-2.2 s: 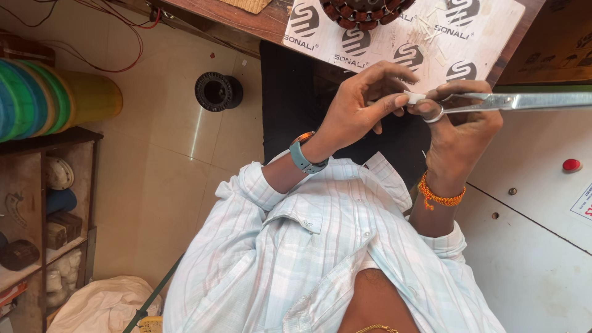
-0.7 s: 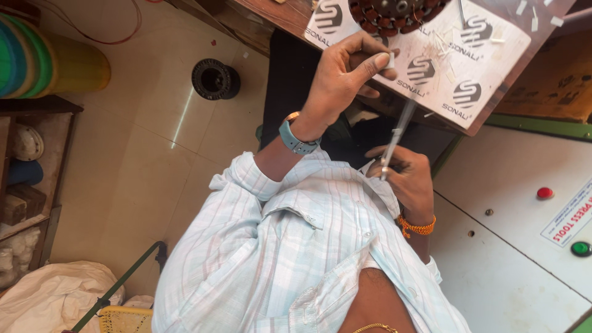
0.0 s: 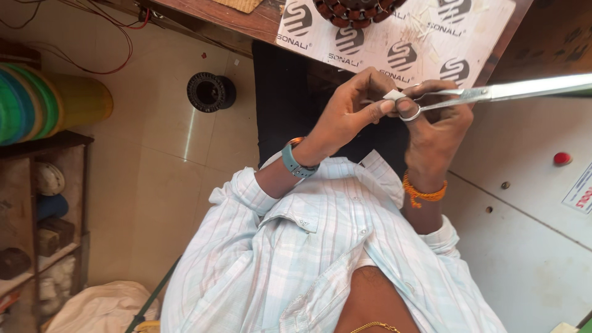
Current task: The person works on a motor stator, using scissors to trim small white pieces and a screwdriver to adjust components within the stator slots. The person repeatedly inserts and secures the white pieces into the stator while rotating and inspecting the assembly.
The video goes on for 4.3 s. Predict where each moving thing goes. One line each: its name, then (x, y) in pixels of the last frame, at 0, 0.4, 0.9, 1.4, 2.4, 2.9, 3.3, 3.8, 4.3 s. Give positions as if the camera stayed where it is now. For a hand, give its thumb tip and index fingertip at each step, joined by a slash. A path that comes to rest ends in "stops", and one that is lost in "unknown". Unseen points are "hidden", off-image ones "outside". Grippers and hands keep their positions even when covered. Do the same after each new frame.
steel scissors: (490, 93) (477, 52) (368, 112) (362, 111) outside stops
small white insulation piece: (394, 96) (401, 93) (367, 62) (349, 54) (353, 74) (374, 77) (378, 59) (383, 46) (371, 36)
left hand: (394, 106)/(392, 99) (392, 93)/(394, 81) (358, 61)/(364, 56) (339, 47)/(347, 44) (345, 74)/(349, 73) (366, 78)/(371, 72) (374, 58)/(373, 56) (376, 45)/(374, 44) (370, 33)/(362, 32)
right hand: (399, 98)/(417, 88) (403, 97)/(411, 70) (357, 172)/(348, 136) (357, 161)/(354, 148) (351, 82)/(360, 67) (379, 87)/(383, 75) (383, 68)/(386, 54) (387, 51)/(393, 37) (379, 30)/(381, 21)

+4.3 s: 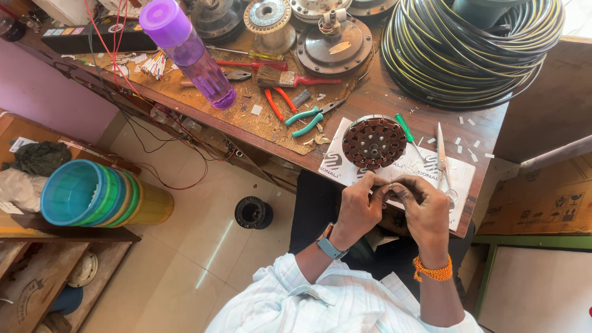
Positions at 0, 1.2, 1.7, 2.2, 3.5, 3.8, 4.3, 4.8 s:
small white insulation piece: (389, 188) (405, 196) (389, 199) (390, 207) (373, 201) (381, 193) (379, 197) (373, 198)
left hand: (388, 186)/(383, 185) (404, 200)/(403, 191) (381, 199)/(387, 195) (385, 205)/(384, 203) (369, 200)/(368, 196) (375, 195)/(374, 193) (375, 199)/(374, 193) (369, 198)/(367, 197)
right hand: (394, 185)/(396, 181) (408, 195)/(411, 188) (393, 200)/(395, 192) (393, 213)/(397, 206) (378, 198)/(381, 194) (386, 192)/(387, 189) (381, 197)/(383, 194) (379, 201)/(377, 195)

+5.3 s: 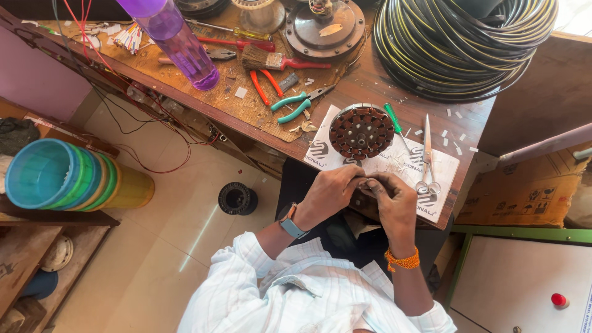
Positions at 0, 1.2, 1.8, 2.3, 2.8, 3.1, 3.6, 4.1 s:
small white insulation piece: (365, 179) (378, 206) (400, 206) (416, 180) (398, 155) (392, 156) (387, 154) (396, 153)
copper-wound motor stator: (362, 132) (362, 132) (362, 132) (379, 138) (379, 146) (378, 145) (373, 148) (370, 146)
left hand: (361, 180)/(361, 174) (372, 211)/(372, 202) (381, 181)/(383, 156) (380, 146)/(377, 122) (381, 163)/(387, 135) (384, 163)/(388, 131) (380, 162)/(390, 138) (379, 157)/(379, 134)
right hand: (370, 180)/(368, 176) (385, 206)/(387, 206) (407, 208)/(406, 206) (417, 176)/(425, 179) (402, 153)/(407, 152) (396, 156)/(399, 156) (395, 158)/(395, 155) (396, 153)/(409, 141)

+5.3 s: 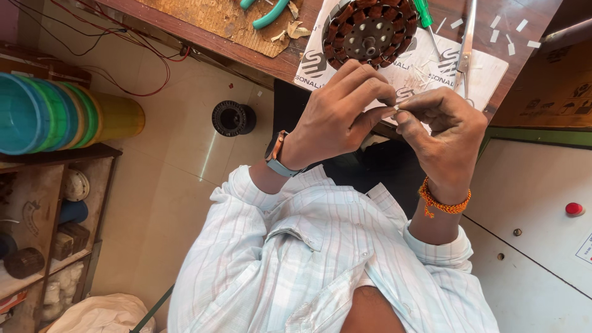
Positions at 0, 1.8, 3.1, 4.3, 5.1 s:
small white insulation piece: (396, 108) (434, 91) (412, 35) (397, 40) (397, 46)
copper-wound motor stator: (370, 31) (376, 33) (391, 31) (373, 36) (384, 37)
left hand: (389, 112)/(387, 99) (378, 2)/outside (396, 50)/(415, 2) (398, 57)/outside (388, 50)/(396, 22)
right hand: (399, 113)/(408, 108) (442, 93)/(444, 79) (419, 33)/(423, 29) (407, 43)/(409, 37) (402, 48)/(409, 47)

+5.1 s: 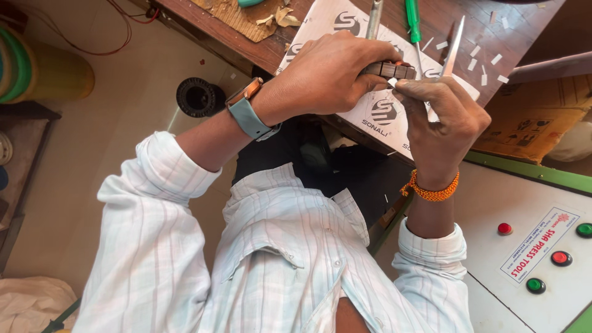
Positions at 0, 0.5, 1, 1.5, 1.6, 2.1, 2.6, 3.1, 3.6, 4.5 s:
small white insulation piece: (392, 82) (390, 85) (391, 85) (391, 82) (392, 82) (393, 80) (388, 64) (384, 72) (387, 69) (390, 69)
copper-wound motor stator: (381, 70) (382, 73) (384, 72) (388, 73) (391, 72) (391, 70) (375, 56) (374, 62) (382, 59) (384, 62)
left hand: (382, 83)/(394, 57) (384, 84)/(393, 61) (384, 85)/(393, 62) (386, 85)/(392, 70) (385, 84)/(393, 67) (388, 82)/(386, 65) (380, 62)/(377, 43) (373, 73)/(379, 54) (381, 74)/(374, 55) (379, 73)/(369, 54)
right hand: (397, 85)/(405, 87) (398, 87)/(403, 85) (401, 83)/(405, 85) (399, 86)/(401, 82) (402, 85)/(404, 83) (398, 84)/(402, 81) (399, 62)/(400, 63) (395, 73)/(397, 73) (395, 74)/(397, 68) (393, 70)/(397, 67)

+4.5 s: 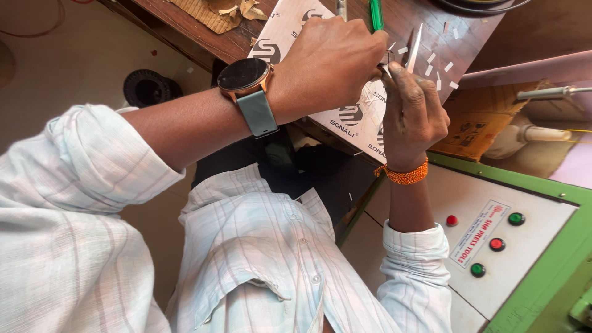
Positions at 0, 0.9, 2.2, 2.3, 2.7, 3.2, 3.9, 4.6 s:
small white insulation piece: (386, 70) hidden hidden hidden hidden (393, 72) (391, 69) (428, 81)
copper-wound motor stator: (379, 63) hidden hidden hidden hidden (390, 74) (387, 74) (355, 56)
left hand: (372, 74)/(365, 53) (367, 75)/(368, 70) (365, 72)/(365, 64) (369, 66)/(368, 58) (378, 70)/(377, 63) (384, 71)/(387, 56) (367, 71)/(382, 48) (363, 54)/(371, 29)
right hand: (387, 72)/(395, 69) (388, 79)/(390, 79) (387, 78)/(381, 75) (386, 75)/(383, 76) (385, 76)/(378, 68) (391, 77)/(398, 66) (398, 78)/(393, 73) (428, 87)/(445, 66)

